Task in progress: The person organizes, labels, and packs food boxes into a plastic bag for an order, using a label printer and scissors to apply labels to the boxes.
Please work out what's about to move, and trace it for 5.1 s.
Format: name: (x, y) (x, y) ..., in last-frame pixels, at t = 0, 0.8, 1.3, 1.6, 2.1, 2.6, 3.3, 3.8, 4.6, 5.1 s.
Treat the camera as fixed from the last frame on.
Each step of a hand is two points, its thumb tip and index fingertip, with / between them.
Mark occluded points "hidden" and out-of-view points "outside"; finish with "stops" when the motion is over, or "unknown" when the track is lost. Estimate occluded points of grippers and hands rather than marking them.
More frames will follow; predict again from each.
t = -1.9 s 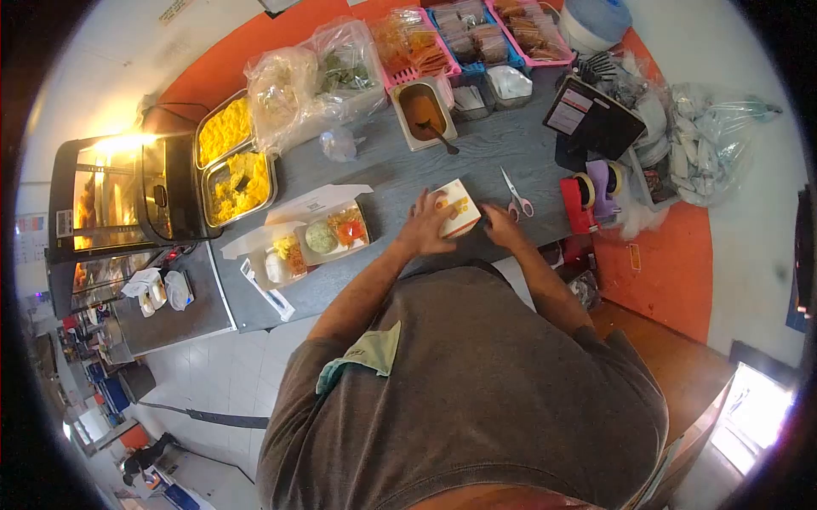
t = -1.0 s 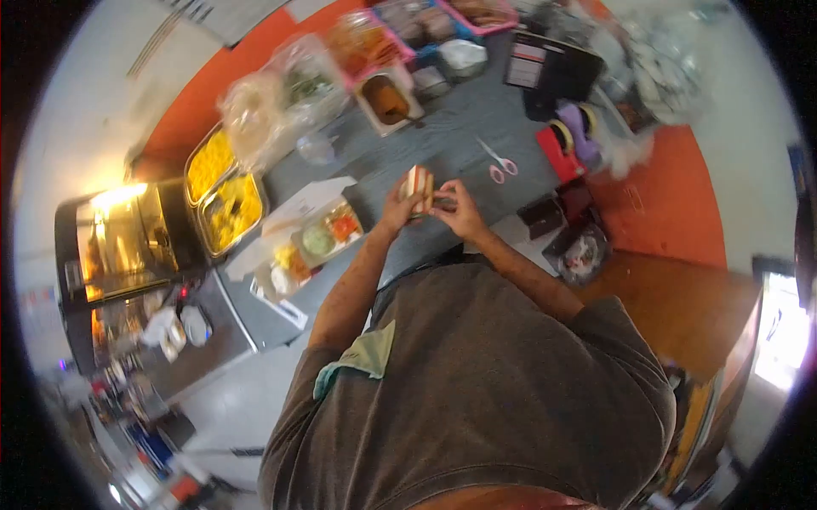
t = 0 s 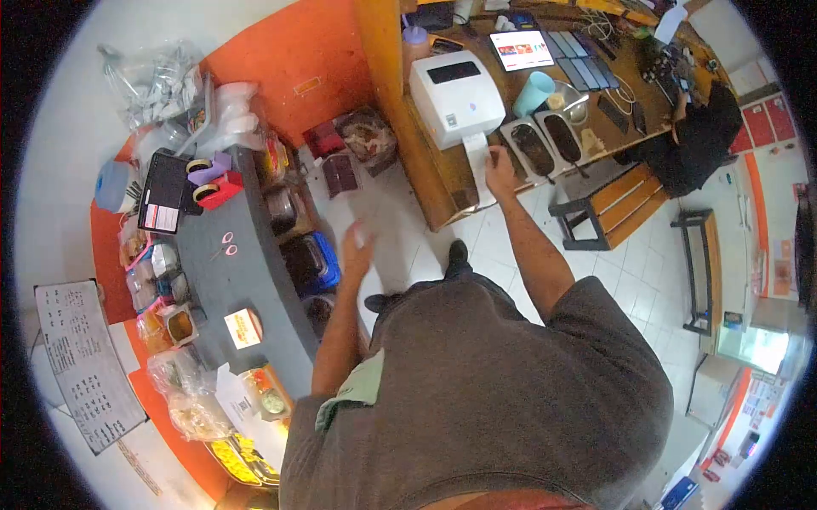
small square food box with orange lettering: (244, 328) (244, 328) (244, 328) (244, 328) (239, 323) (227, 326) (232, 324) (229, 327) (235, 304) (202, 266)
long white strip of label paper: (479, 166) (475, 182) (474, 165) (473, 154) (473, 154) (473, 154) (473, 154) (473, 154) (473, 154) hidden
small white label sticker: hidden hidden (471, 141) (374, 178) (255, 277) (232, 324) (237, 320) (234, 327) hidden hidden
left hand: (374, 233)/(362, 219) (463, 154)/(463, 151) (460, 155)/(463, 157) (368, 192)/(377, 186) (260, 332)/(231, 322) (235, 341)/(224, 322) (236, 341)/(226, 320) (232, 346)/(223, 321) (248, 310)/(221, 303) (213, 247)/(191, 265)
right hand: (486, 159)/(490, 150) (470, 151)/(472, 145) (478, 160)/(478, 149) (384, 178)/(381, 164) (254, 273)/(257, 270) (228, 325)/(235, 319) (239, 327)/(232, 308) (235, 325)/(224, 311) (235, 270)/(217, 267) (289, 126)/(291, 123)

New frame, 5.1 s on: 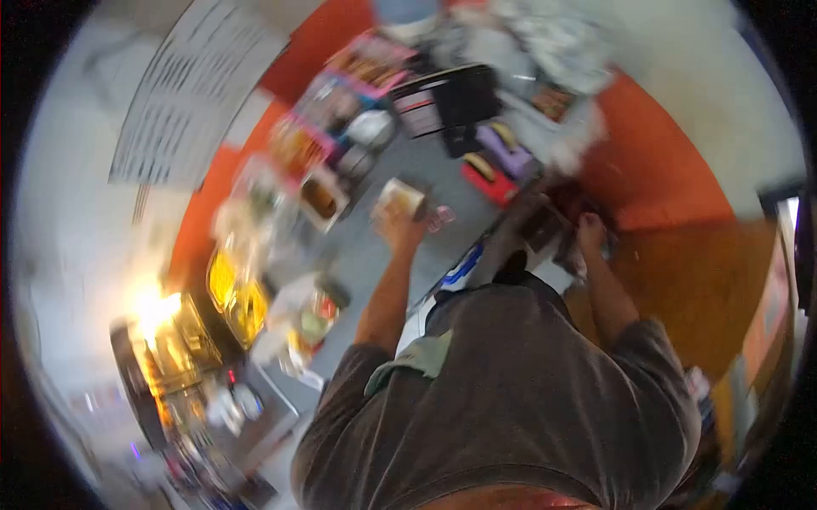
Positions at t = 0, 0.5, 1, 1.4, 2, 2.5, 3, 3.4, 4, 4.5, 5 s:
large white and yellow food box with orange lettering: (314, 309) (314, 309) (312, 305) (333, 283) (366, 278) (373, 282) (366, 291) (367, 289) (359, 288) (328, 298) (328, 300)
left hand: (429, 214)/(393, 193) (345, 336)/(333, 343) (341, 332)/(339, 317) (318, 305)/(305, 304) (352, 295)/(347, 290) (344, 303)/(353, 301) (357, 313)/(348, 286) (377, 316)/(377, 293) (366, 314)/(356, 292) (351, 303)/(329, 289) (535, 431)/(554, 413)
right hand: (581, 215)/(584, 213) (350, 288)/(335, 276) (332, 326)/(309, 316) (352, 294)/(333, 292) (377, 263)/(383, 258) (380, 255)/(386, 253) (389, 285)/(367, 273) (397, 290)/(387, 285) (397, 301)/(387, 288) (538, 409)/(548, 409) (552, 429)/(566, 422)

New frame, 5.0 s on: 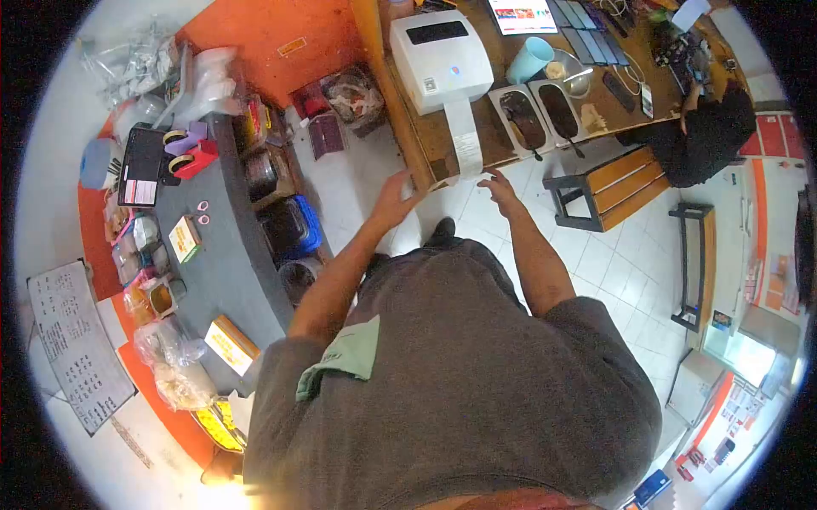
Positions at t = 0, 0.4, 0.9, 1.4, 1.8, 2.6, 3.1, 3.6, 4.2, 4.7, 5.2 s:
large white and yellow food box with orange lettering: (231, 344) (231, 344) (231, 344) (231, 344) (231, 344) (224, 341) (224, 339) (226, 336) (227, 347) (219, 341) (200, 295)
small white label sticker: hidden hidden hidden (468, 161) (333, 202) (231, 335) (239, 332) (239, 334) (223, 355) (214, 350) (193, 303)
left hand: (426, 197)/(415, 168) (468, 174)/(456, 159) (463, 178)/(461, 170) (449, 169)/(444, 168) (328, 220)/(334, 213) (245, 344)/(223, 345) (246, 344)/(223, 343) (247, 346)/(222, 344) (232, 364)/(217, 352) (227, 360)/(210, 343) (207, 316)/(190, 298)
right hand: (478, 185)/(486, 168) (486, 183)/(487, 174) (469, 174)/(471, 168) (483, 167)/(489, 161) (344, 189)/(343, 183) (224, 334)/(227, 326) (232, 335)/(240, 325) (230, 332)/(236, 325) (216, 351)/(199, 326) (208, 351)/(184, 327) (189, 301)/(162, 273)

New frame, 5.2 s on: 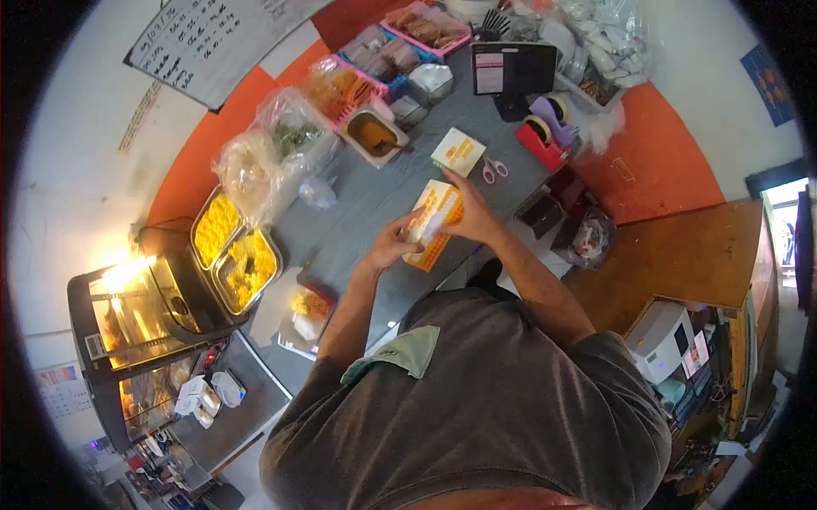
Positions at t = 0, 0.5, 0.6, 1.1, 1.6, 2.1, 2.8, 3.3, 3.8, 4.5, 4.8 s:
large white and yellow food box with orange lettering: (433, 224) (463, 135) (467, 132) (465, 143) stops
long white strip of label paper: (613, 382) (613, 382) (613, 382) (613, 382) (605, 382) (602, 394) (602, 386) (598, 371) (610, 359) (617, 367) (611, 372)
small white label sticker: hidden hidden hidden hidden hidden hidden hidden hidden hidden (622, 407) (596, 406)
left hand: (421, 250)/(424, 211) (480, 164)/(460, 130) (492, 158)/(464, 133) (458, 277)/(458, 257) (566, 392)/(574, 375) (579, 412)/(585, 402) (585, 411)/(589, 403) (599, 394)/(606, 385) (607, 386)/(614, 383) (615, 410)/(614, 410) (587, 410)/(588, 405)
right hand: (436, 226)/(451, 170) (548, 288)/(558, 276) (547, 324)/(554, 321) (561, 401)/(563, 399) (584, 397)/(587, 388) (572, 422)/(574, 413) (591, 422)/(604, 417) (609, 397)/(617, 390) (617, 393)/(621, 389) (610, 419)/(615, 416) (601, 415)/(608, 406)

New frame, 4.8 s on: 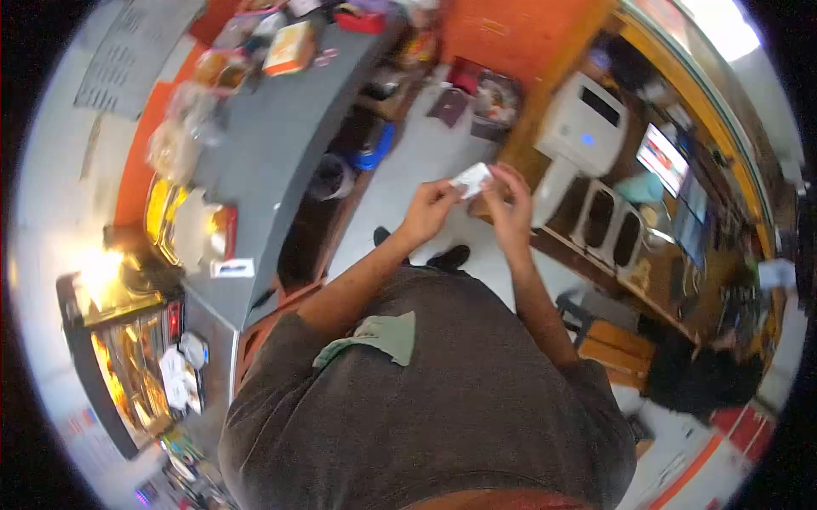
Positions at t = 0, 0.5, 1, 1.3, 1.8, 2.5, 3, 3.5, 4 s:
cream food box with red logo: (211, 233) (211, 233) (213, 231) (215, 235) (218, 231) (232, 227) (217, 231) (223, 231) (224, 226)
small white label sticker: (472, 180) (282, 147) (178, 188) (197, 197) (202, 192) (228, 190) (224, 202) (219, 217) (231, 227)
left hand: (460, 187)/(468, 188) (237, 236)/(222, 232) (203, 240)/(210, 236) (218, 252)/(202, 254) (210, 253)/(212, 255) (216, 253)/(217, 252) (228, 254)/(213, 227) (235, 248)/(223, 230) (237, 237)/(222, 225)
right hand: (484, 187)/(492, 175) (279, 183)/(300, 152) (199, 215)/(188, 186) (215, 212)/(199, 193) (210, 210)/(210, 184) (232, 201)/(236, 184) (223, 221)/(204, 219) (231, 213)/(218, 214) (226, 221)/(233, 219)

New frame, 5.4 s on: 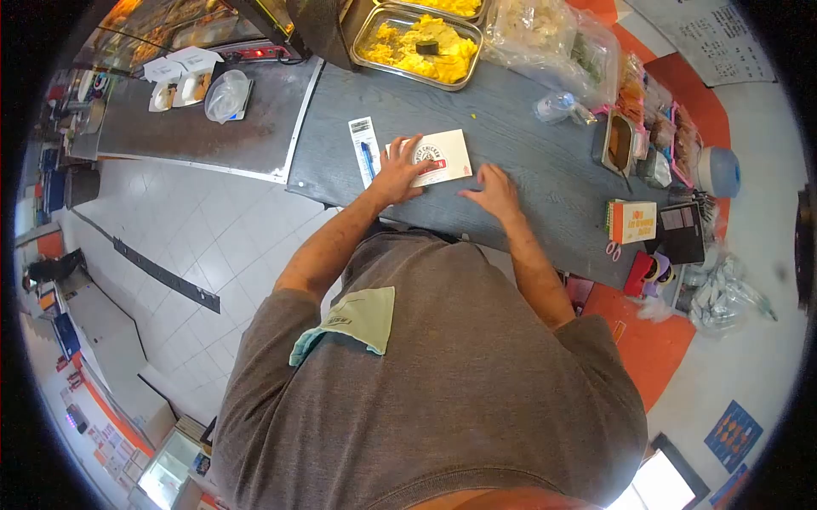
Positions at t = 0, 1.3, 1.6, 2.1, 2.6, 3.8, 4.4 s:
small square food box with orange lettering: hidden hidden hidden hidden (657, 230) (587, 209) (582, 187)
large white and yellow food box with orange lettering: (633, 221) (633, 221) (633, 221) (636, 219) (575, 201) (518, 225) (551, 199)
cream food box with red logo: (431, 158) (506, 203) (519, 215) (513, 205) (498, 198) hidden (528, 209)
left hand: (416, 191)/(436, 166) (405, 141)/(393, 121) (489, 192)/(492, 159) (530, 222)/(541, 188) (491, 188)/(475, 177) (510, 190)/(502, 176) (544, 166)/(530, 148)
right hand: (464, 193)/(479, 181) (476, 189)/(504, 183) (558, 213)/(585, 218) (631, 206)/(647, 229) (564, 232)/(601, 202) (541, 193)/(555, 164) (601, 185)/(584, 175)

